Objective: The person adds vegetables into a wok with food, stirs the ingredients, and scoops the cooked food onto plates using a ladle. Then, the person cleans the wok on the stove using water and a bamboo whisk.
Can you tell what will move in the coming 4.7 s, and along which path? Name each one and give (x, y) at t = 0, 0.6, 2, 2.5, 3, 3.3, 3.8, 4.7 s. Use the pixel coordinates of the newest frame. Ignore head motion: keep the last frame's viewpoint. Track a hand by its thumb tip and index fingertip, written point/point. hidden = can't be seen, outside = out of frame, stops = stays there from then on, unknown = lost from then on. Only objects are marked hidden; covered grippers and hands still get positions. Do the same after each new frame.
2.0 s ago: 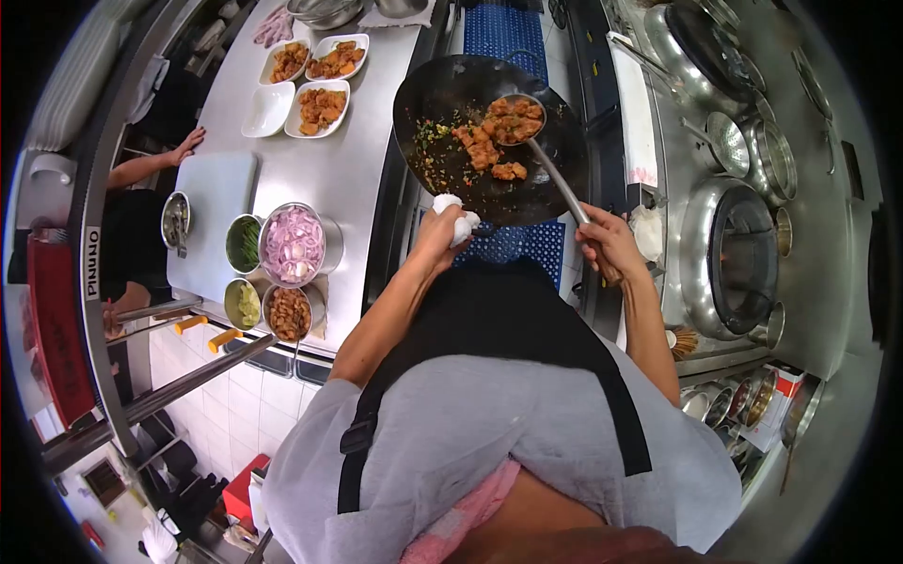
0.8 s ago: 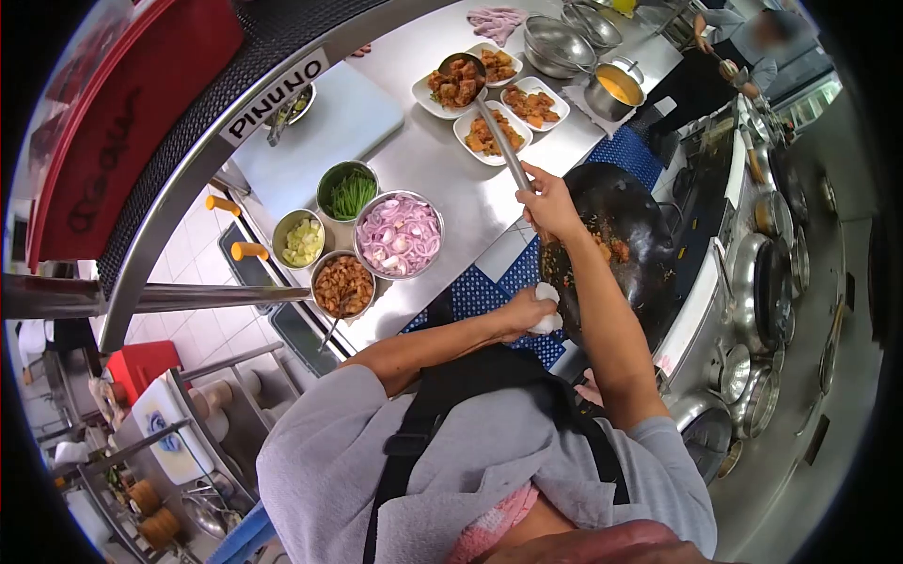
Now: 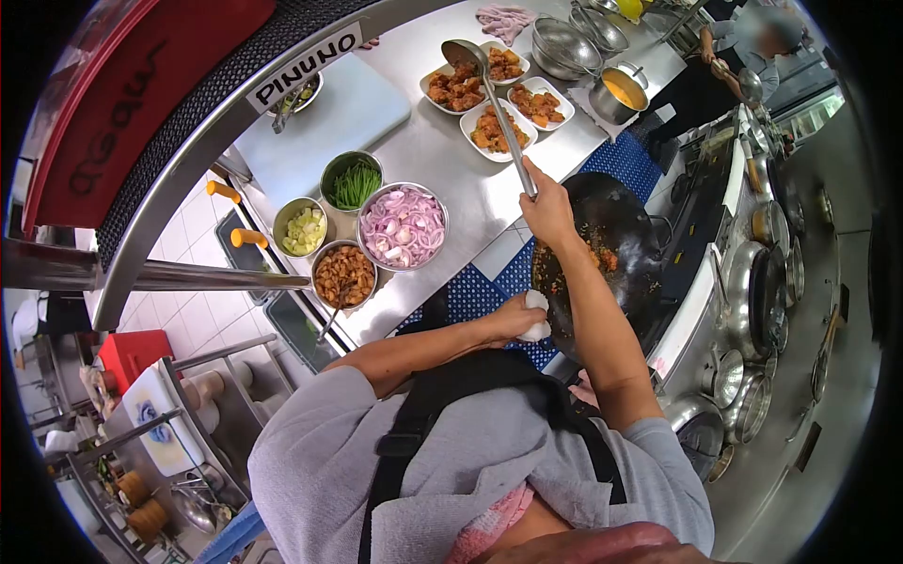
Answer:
long steel ladle with wooden grip: (498, 113) (539, 113) (641, 253) (590, 152) (588, 145) (589, 145) (611, 144) (597, 336)
folded white cloth: (536, 316) (533, 322) (545, 308) (540, 308) (539, 310) (536, 313) (537, 312) (551, 305)
left hand: (543, 315)/(547, 313) (541, 325)/(544, 318) (552, 309)/(552, 306) (548, 307)/(549, 307) (548, 308)/(548, 311) (546, 313)/(546, 311) (546, 313)/(548, 309) (559, 305)/(553, 297)
right hand: (527, 196)/(529, 157) (538, 192)/(550, 161) (638, 325)/(643, 296) (589, 219)/(601, 195) (587, 214)/(601, 188) (585, 211)/(599, 186) (598, 216)/(616, 191) (600, 412)/(598, 388)

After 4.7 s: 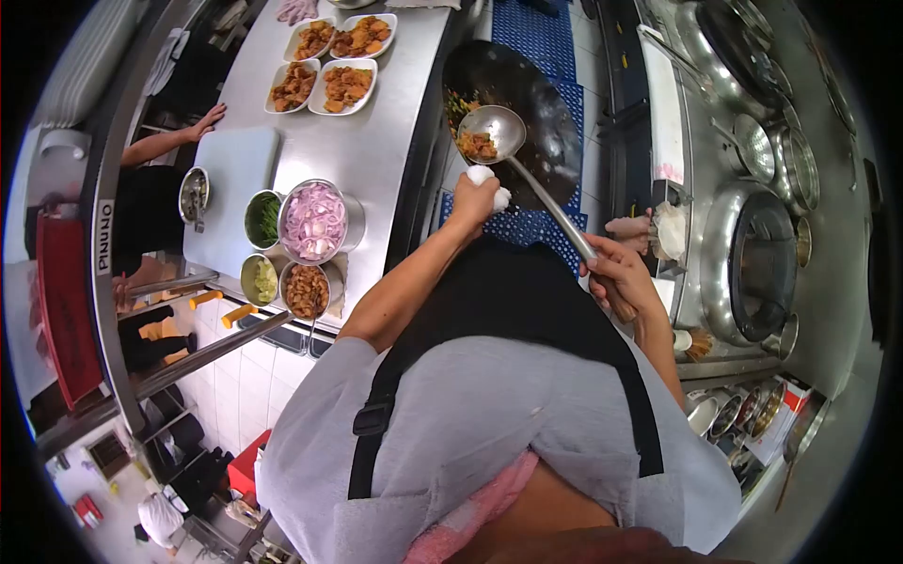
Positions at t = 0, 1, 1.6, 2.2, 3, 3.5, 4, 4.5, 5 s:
black wok: (514, 127) (491, 132) (496, 125) (522, 128) (482, 116) (464, 110) (487, 97) (524, 122) (481, 115)
long steel ladle with wooden grip: (533, 186) (366, 93) (525, 73) (535, 151) (326, 40) (340, 10) (579, 131) (540, 158) (416, 8)
folded white cloth: (490, 186) (471, 204) (475, 196) (499, 184) (464, 189) (455, 185) (466, 172) (489, 162) (454, 172)
left hand: (495, 181)/(488, 178) (478, 196)/(482, 192) (482, 189)/(485, 184) (502, 178)/(496, 176) (469, 188)/(474, 178) (458, 182)/(463, 167) (470, 165)/(474, 159) (496, 156)/(496, 159) (460, 166)/(463, 165)
right hand: (591, 262)/(579, 237) (444, 148)/(429, 111) (563, 167)/(564, 129) (569, 221)/(562, 196) (377, 78)/(373, 51) (393, 61)/(387, 28) (599, 210)/(603, 177) (595, 244)/(582, 213) (493, 104)/(484, 58)

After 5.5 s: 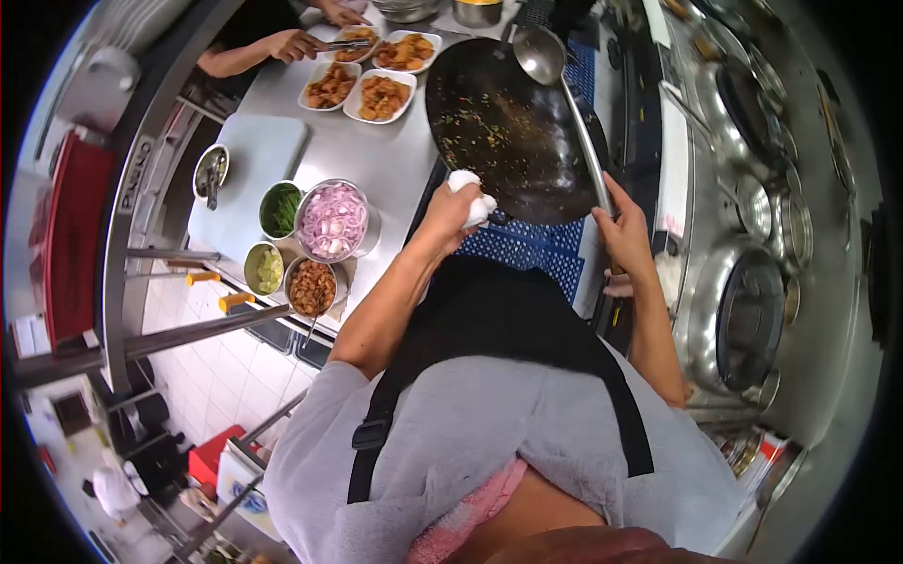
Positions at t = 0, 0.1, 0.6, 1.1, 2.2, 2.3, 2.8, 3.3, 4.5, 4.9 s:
black wok: (516, 131) (522, 133) (544, 148) (540, 162) (529, 149) (539, 147) (553, 150) (517, 175) (707, 191) (754, 303)
long steel ladle with wooden grip: (576, 117) (585, 139) (589, 178) (565, 209) (591, 158) (577, 160) (578, 207) (522, 130) (696, 275) (793, 344)
folded white cloth: (473, 196) (473, 200) (472, 202) (497, 196) (462, 220) (465, 212) (495, 192) (471, 223) (607, 211) (699, 277)
left hand: (480, 188)/(483, 188) (483, 192)/(486, 189) (500, 197)/(499, 195) (517, 193)/(516, 198) (485, 213)/(484, 209) (491, 208)/(490, 200) (526, 190)/(524, 191) (484, 217)/(486, 220) (669, 227)/(672, 223) (743, 293)/(738, 294)
right hand: (592, 208)/(600, 172) (596, 222)/(604, 189) (600, 266)/(607, 234) (606, 293)/(595, 263) (606, 246)/(612, 210) (606, 258)/(611, 222) (604, 297)/(603, 265) (575, 241)/(567, 198) (639, 346)/(625, 359) (740, 361)/(733, 364)

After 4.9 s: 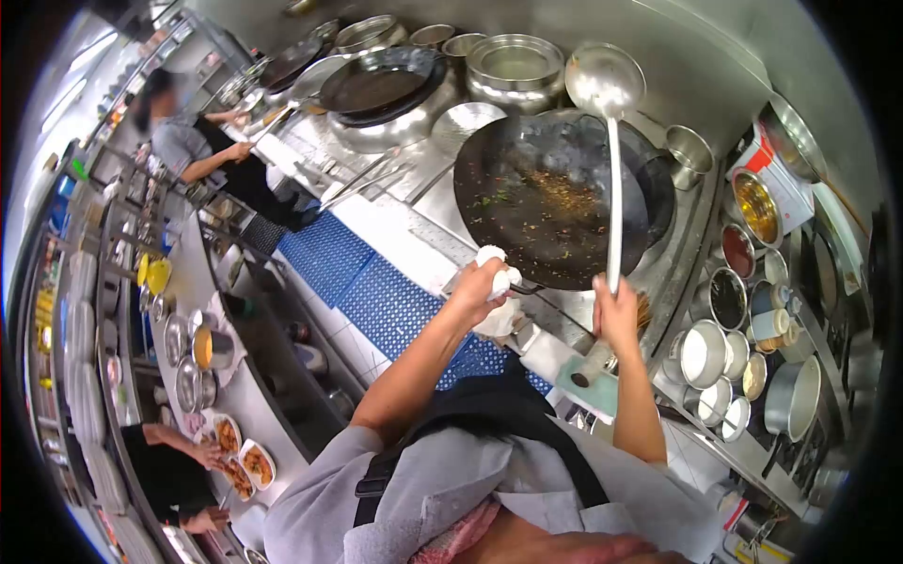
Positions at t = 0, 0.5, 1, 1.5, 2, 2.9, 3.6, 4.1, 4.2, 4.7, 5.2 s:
black wok: (552, 200) (587, 179) (580, 177) (580, 177) (580, 177) (577, 175) (585, 180) stops
long steel ladle with wooden grip: (615, 162) (600, 96) (569, 42) (514, 62) (549, 97) (519, 74) (581, 177) (566, 202) (556, 199) (538, 191) (543, 191)
folded white cloth: (498, 271) (548, 236) (438, 270) (439, 273) (442, 258) (424, 259) stops
bamboo wok whisk: (642, 313) (642, 313) (642, 313) (642, 313) (642, 313) (642, 313) (642, 313) (643, 312) (652, 262) (585, 185) (587, 180)
left hand: (502, 264)/(506, 266) (548, 224)/(550, 232) (435, 255)/(425, 242) (427, 259)/(419, 242) (447, 248)/(444, 233) (551, 239)/(545, 241) (565, 213)/(577, 231) (539, 240)/(541, 240) (516, 237)/(522, 235) (483, 216)/(478, 213) (502, 221)/(496, 217)
right hand: (597, 280)/(598, 289) (605, 119)/(611, 124) (576, 79)/(586, 72) (526, 92)/(527, 89) (574, 119)/(570, 124) (529, 88)/(529, 92) (582, 210)/(582, 211) (618, 334)/(637, 325) (629, 297)/(656, 277) (609, 191)/(613, 182) (617, 185)/(614, 179)

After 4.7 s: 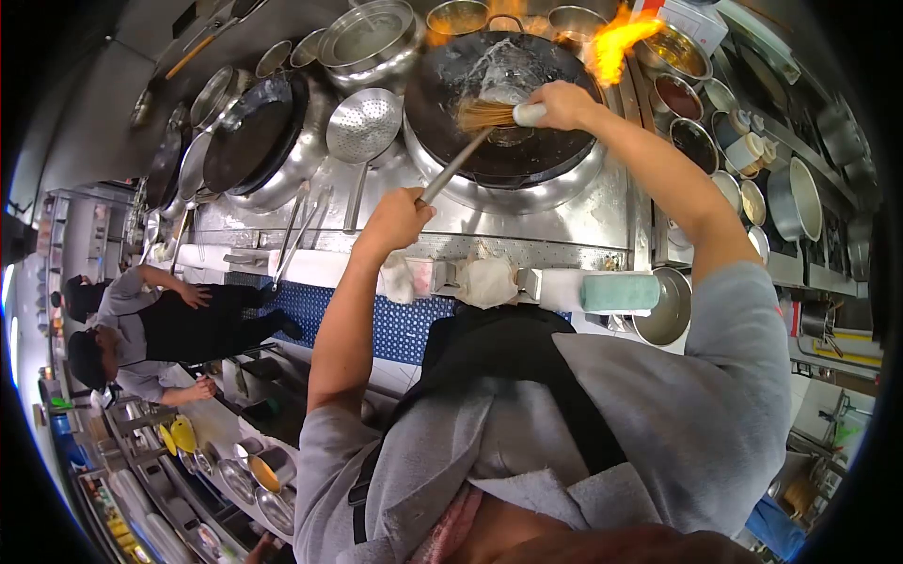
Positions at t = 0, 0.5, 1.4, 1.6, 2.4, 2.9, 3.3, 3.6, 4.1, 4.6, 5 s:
long steel ladle with wooden grip: (468, 151) (474, 147) (458, 141) (460, 146) (453, 151) (439, 165) (454, 155) (454, 148) (455, 139) (465, 175) (420, 176)
bamboo wok whisk: (505, 114) (505, 106) (542, 97) (510, 79) (529, 76) (500, 101) (500, 98) (505, 99) (514, 90) (528, 86) (545, 22)
left hand: (431, 207)/(423, 207) (451, 201)/(442, 200) (446, 185)/(456, 192) (440, 193)/(464, 199) (463, 216)/(460, 224) (420, 241)/(421, 235) (422, 207)/(428, 214) (418, 198)/(406, 193) (444, 197)/(447, 204) (449, 225)/(454, 229) (388, 277)/(384, 273)
right hand: (535, 109)/(533, 98) (539, 99)/(532, 94) (575, 119)/(573, 96) (548, 106)/(545, 79) (557, 105)/(553, 85) (530, 108)/(520, 90) (524, 106)/(521, 92) (532, 105)/(527, 88) (548, 101)/(544, 85) (544, 98)/(539, 79) (592, 64)/(590, 31)

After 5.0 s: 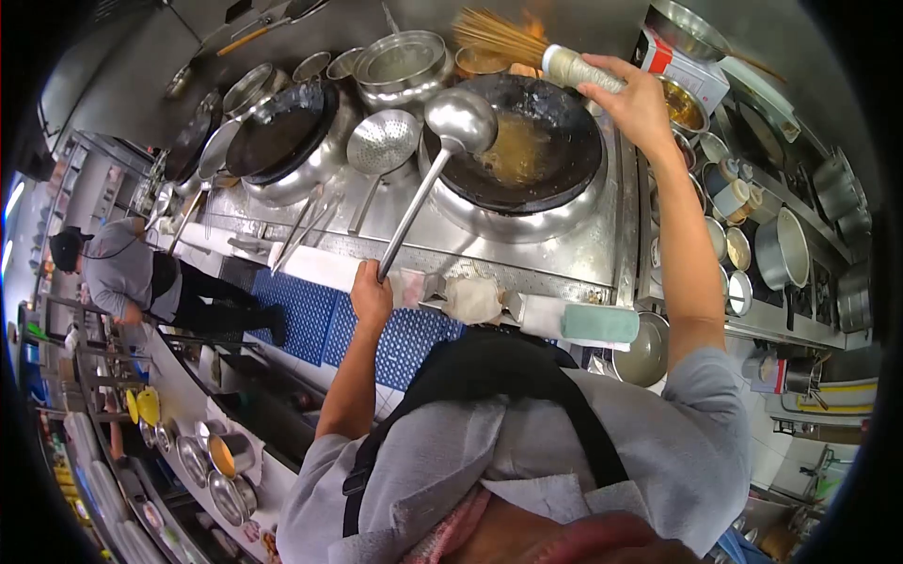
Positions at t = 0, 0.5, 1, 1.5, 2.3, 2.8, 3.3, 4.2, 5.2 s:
long steel ladle with wooden grip: (427, 183) (404, 156) (415, 170) (466, 217) (604, 249) (589, 239) stops
bamboo wok whisk: (539, 52) (540, 104) (554, 61) (520, 122) (484, 122) (525, 133) (538, 166) (525, 177) (515, 179)
left hand: (383, 274)/(380, 269) (388, 270)/(388, 265) (425, 283)/(424, 275) (405, 301)/(400, 289) (577, 313)/(586, 308) (464, 284)/(474, 257) (497, 200)/(493, 199) (517, 208)/(505, 211) (441, 280)/(441, 273)
right hand: (582, 96)/(583, 70) (571, 119)/(571, 100) (594, 79)/(599, 58) (563, 134)/(562, 119) (504, 132)/(507, 121) (540, 143)/(542, 133) (561, 172)/(556, 155) (557, 178)/(550, 162) (551, 188)/(545, 171)

